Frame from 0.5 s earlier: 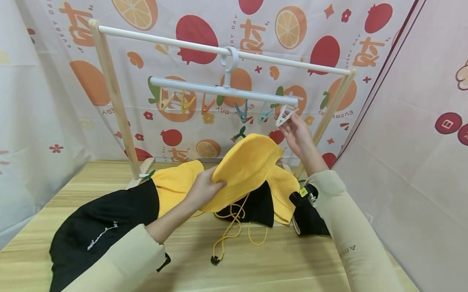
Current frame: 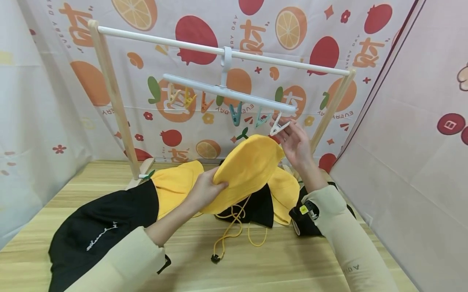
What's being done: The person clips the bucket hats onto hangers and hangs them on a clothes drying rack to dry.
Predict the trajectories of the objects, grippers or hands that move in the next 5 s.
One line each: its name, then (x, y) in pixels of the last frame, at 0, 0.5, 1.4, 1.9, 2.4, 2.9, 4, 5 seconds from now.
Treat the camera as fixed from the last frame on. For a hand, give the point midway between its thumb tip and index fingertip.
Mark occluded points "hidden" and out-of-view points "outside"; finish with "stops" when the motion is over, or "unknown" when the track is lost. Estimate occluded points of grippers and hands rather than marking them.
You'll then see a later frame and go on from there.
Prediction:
yellow bucket hat with green sprout: (244, 170) (246, 175) (248, 179) (260, 181) (263, 184) (252, 166) stops
black bucket hat with smiley face: (254, 208) (254, 208) (254, 208) (254, 208) (254, 208) (254, 208) (254, 208) (231, 205)
pale blue hanger with colorful clips: (224, 92) (222, 92) (224, 92) (224, 92) (221, 92) (218, 89) (223, 90) (217, 85)
left hand: (216, 178) (216, 181) (222, 184) (234, 183) (241, 186) (235, 183) (202, 178) (210, 194)
right hand: (275, 119) (265, 120) (257, 121) (255, 122) (261, 125) (269, 115) (272, 115) (201, 181)

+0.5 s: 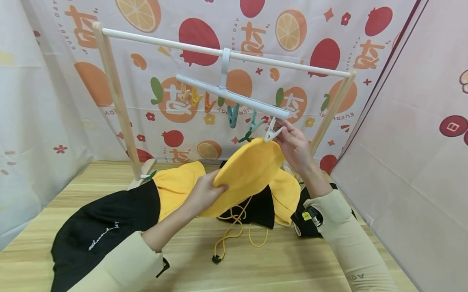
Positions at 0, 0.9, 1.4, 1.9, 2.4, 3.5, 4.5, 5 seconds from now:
yellow bucket hat with green sprout: (246, 174) (248, 178) (260, 179) (263, 183) (252, 164) stops
black bucket hat with smiley face: (256, 209) (256, 209) (256, 209) (256, 209) (256, 209) (256, 209) (232, 204) (232, 180)
pale blue hanger with colorful clips: (223, 93) (225, 93) (225, 93) (223, 93) (220, 90) (225, 91) (218, 85) (218, 85)
left hand: (217, 180) (223, 183) (235, 183) (242, 186) (236, 183) (203, 177) (211, 194) (205, 200)
right hand: (266, 120) (257, 121) (256, 123) (262, 126) (269, 115) (272, 115) (202, 180) (217, 205)

